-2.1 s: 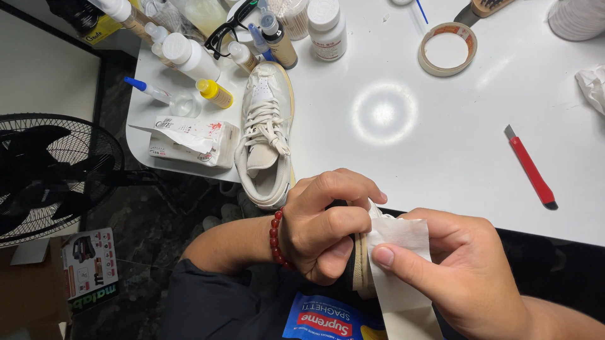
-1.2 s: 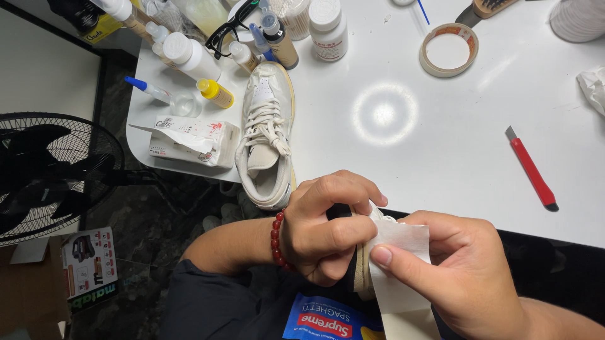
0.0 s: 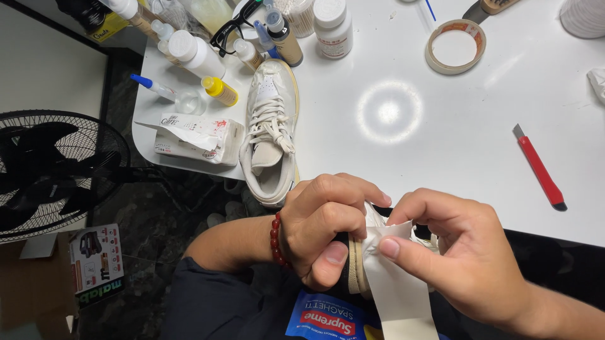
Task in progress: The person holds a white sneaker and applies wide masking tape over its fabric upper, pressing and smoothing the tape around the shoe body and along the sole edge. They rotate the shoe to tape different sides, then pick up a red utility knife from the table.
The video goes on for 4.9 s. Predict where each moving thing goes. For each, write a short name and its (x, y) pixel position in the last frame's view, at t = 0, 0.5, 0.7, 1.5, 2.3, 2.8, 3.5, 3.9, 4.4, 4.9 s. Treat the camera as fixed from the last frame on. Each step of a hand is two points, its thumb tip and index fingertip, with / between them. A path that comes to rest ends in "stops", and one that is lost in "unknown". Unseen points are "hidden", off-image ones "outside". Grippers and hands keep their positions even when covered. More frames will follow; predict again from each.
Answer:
left hand: (341, 240)/(355, 222) (354, 245)/(360, 226) (355, 237)/(363, 221) (351, 228)/(370, 213) (350, 232)/(369, 219) (350, 232)/(370, 217) (353, 239)/(375, 223) (354, 239)/(369, 222) (349, 242)/(364, 224) (349, 241)/(367, 221)
right hand: (387, 249)/(388, 238) (382, 248)/(394, 229) (382, 249)/(393, 227) (387, 250)/(388, 241) (394, 245)/(389, 239) (394, 252)/(393, 246) (391, 258)/(392, 247) (390, 263)/(392, 250) (390, 266)/(391, 239) (393, 265)/(395, 253)

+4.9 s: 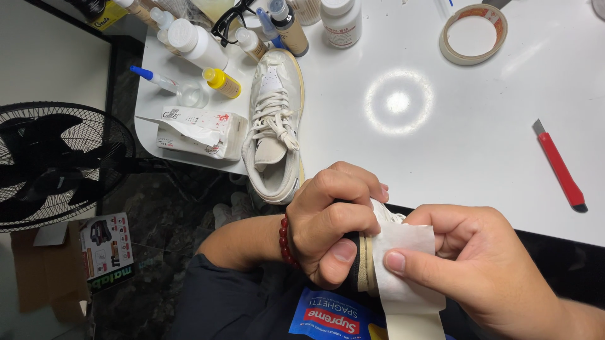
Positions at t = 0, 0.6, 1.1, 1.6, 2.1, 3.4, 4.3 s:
white sneaker with black sole: (370, 264) (368, 261) (371, 253) (375, 259) (376, 260) (409, 181) (413, 181)
wide masking tape roll: (415, 327) (413, 331) (416, 325) (416, 329) (415, 328) (361, 236) (365, 240)
left hand: (351, 242)/(371, 220) (348, 237)/(367, 220) (349, 227)/(368, 209) (357, 239)/(374, 216) (356, 237)/(373, 216) (401, 135)/(419, 121) (406, 184)/(418, 137)
right hand: (398, 261)/(400, 248) (416, 257)/(418, 223) (413, 269)/(412, 195) (404, 266)/(394, 206) (404, 265)/(423, 229) (431, 145)/(430, 131) (428, 181)/(427, 151)

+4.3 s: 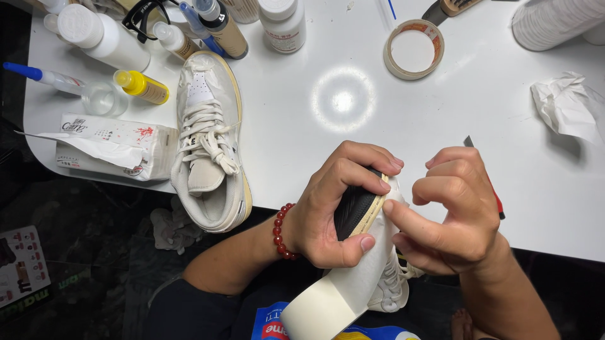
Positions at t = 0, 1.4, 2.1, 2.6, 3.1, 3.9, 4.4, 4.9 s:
white sneaker with black sole: (372, 238) (377, 231) (371, 220) (371, 219) (369, 209) (359, 204) stops
wide masking tape roll: (324, 312) (347, 314) (386, 292) (380, 299) (382, 283) (374, 278) (375, 276) (376, 273)
left hand: (366, 236)/(377, 191) (363, 210)/(384, 168) (343, 190)/(355, 158) (349, 203)/(357, 162) (340, 182)/(348, 162) (327, 193)/(338, 160) (319, 193)/(333, 159) (321, 207)/(341, 159)
right hand: (387, 233)/(386, 203) outside/(402, 311) outside/(405, 288) outside/(389, 290) (391, 331)/(396, 272) (388, 324)/(388, 265) (390, 320)/(390, 260) (391, 313)/(393, 255)

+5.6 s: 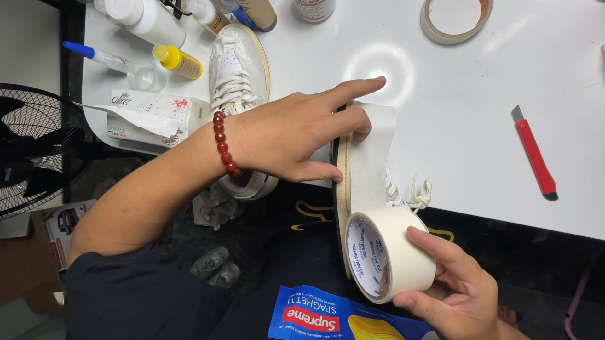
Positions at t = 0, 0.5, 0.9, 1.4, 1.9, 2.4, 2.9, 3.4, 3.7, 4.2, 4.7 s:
white sneaker with black sole: (369, 184) (366, 185) (365, 181) (361, 183) (366, 179) (366, 178) (366, 177) (364, 177) (362, 176) stops
wide masking tape roll: (389, 255) (386, 253) (386, 249) (383, 252) (387, 243) (391, 243) (393, 238) (394, 236) (397, 233) (397, 229) (393, 234)
left hand: (331, 179)/(352, 135) (328, 177)/(341, 155) (332, 176)/(345, 140) (323, 189)/(330, 160) (333, 186)/(336, 156) (333, 187)/(347, 153) (335, 182)/(343, 159) (335, 183)/(339, 164) (335, 181)/(344, 154) (337, 183)/(344, 159) (336, 191)/(347, 162)
right hand: (402, 296)/(411, 235) (398, 294)/(407, 231) (396, 289)/(405, 225) (397, 289)/(405, 224) (398, 282)/(411, 217) (405, 282)/(418, 215) (406, 274)/(423, 207) (402, 272)/(422, 209) (409, 267)/(433, 202) (412, 260)/(437, 196) (403, 267)/(426, 207)

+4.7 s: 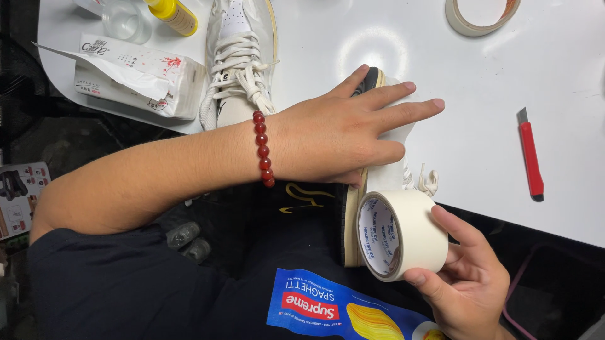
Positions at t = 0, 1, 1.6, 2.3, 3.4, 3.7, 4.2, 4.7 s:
wide masking tape roll: (403, 235) (400, 235) (399, 234) (402, 235) (396, 230) (398, 235) (397, 259) (403, 263)
left hand: (352, 186)/(369, 158) (351, 188)/(368, 154) (350, 176)/(379, 144) (361, 177)/(365, 156) (373, 172)/(374, 159) (371, 176)/(380, 158) (367, 186)/(382, 159) (361, 190)/(368, 166)
right hand: (412, 269)/(438, 211) (408, 267)/(434, 210) (405, 267)/(431, 208) (408, 269)/(436, 210) (394, 258)/(431, 201) (395, 277)/(453, 220) (402, 288)/(442, 230) (410, 287)/(449, 233)

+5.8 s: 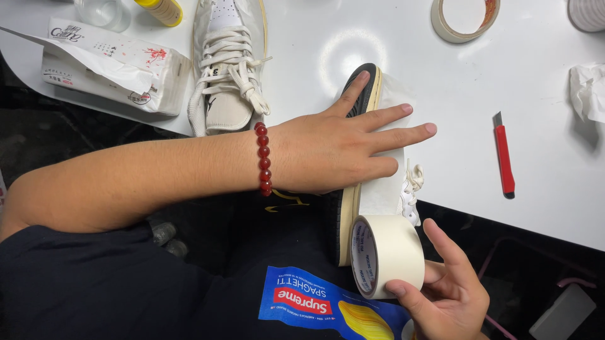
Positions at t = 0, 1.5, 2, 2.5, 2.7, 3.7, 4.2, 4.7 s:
white sneaker with black sole: (372, 179) (391, 179) (383, 181) (378, 182) stops
wide masking tape roll: (387, 257) (383, 261) (383, 260) (382, 259) (383, 259) (381, 265) (375, 274) (376, 277)
left hand: (363, 171)/(369, 165) (364, 191)/(371, 159) (364, 187)/(365, 173) (364, 178)/(377, 171) (368, 180)/(371, 173) (364, 181)/(380, 169) (360, 184)/(362, 175) (362, 186)/(361, 174)
right hand: (398, 279)/(431, 224) (383, 283)/(410, 229) (384, 283)/(410, 229) (391, 281)/(415, 226) (391, 278)/(416, 225) (377, 311)/(417, 250) (388, 307)/(415, 244) (385, 306)/(415, 243)

